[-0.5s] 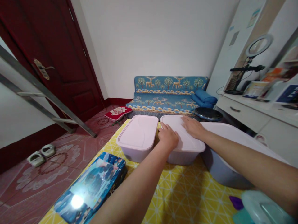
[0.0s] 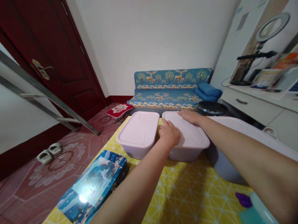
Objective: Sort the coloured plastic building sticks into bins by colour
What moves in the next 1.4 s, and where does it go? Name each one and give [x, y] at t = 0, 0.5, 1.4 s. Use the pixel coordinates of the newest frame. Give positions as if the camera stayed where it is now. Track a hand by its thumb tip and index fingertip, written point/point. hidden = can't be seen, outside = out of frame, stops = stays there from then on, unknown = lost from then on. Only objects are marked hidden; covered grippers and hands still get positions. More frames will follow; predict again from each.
right hand: [177, 114]/[181, 112] [169, 116]/[172, 108] [176, 104]/[181, 103]

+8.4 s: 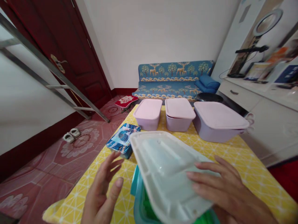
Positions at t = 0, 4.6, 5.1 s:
translucent white lid with handle: [170, 171] [101, 191] [101, 191]
pile of green building sticks: [151, 208] [175, 171] [174, 174]
left hand: [117, 177]/[113, 155] [166, 201]/[175, 177] [163, 201]/[172, 179]

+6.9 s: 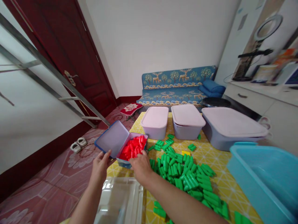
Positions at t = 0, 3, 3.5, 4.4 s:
blue hinged tin box: [130, 150] [130, 149] [133, 156] [120, 154]
pile of red building sticks: [133, 148] [193, 168] stops
single red building stick piece: hidden [121, 153] [126, 149] hidden
left hand: [113, 150]/[110, 151] [111, 166]/[112, 166] [108, 177]/[110, 172] [110, 182]/[104, 174]
right hand: [132, 165]/[132, 166] [148, 161]/[144, 166] [136, 148]/[130, 147] [198, 170]/[196, 174]

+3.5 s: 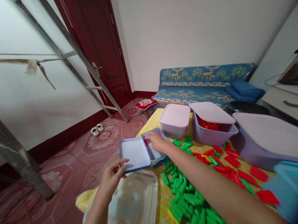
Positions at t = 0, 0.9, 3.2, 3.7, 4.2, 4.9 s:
blue hinged tin box: [151, 150] [141, 146] [148, 148] [145, 144] [144, 148] [147, 146]
left hand: [128, 165]/[128, 161] [131, 171]/[126, 162] unknown
right hand: [153, 143]/[147, 141] [229, 182]/[225, 185] [151, 146]/[157, 144] [145, 147]/[145, 143] [144, 163]/[143, 147] [160, 143]/[162, 138]

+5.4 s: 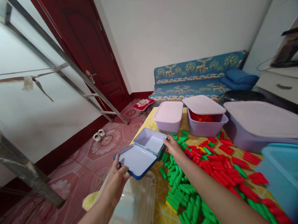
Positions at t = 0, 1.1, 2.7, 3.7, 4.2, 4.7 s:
small lilac bin lid: [203, 105] [203, 105] [203, 105] [157, 143] [117, 177] [126, 189]
blue hinged tin box: [147, 147] [138, 143] [154, 144] stops
left hand: [129, 166]/[120, 154] [117, 130]/[122, 123] [145, 133]/[142, 129] [206, 208]/[205, 185] unknown
right hand: [163, 138]/[164, 135] [169, 151]/[170, 148] [181, 170]/[179, 165] unknown

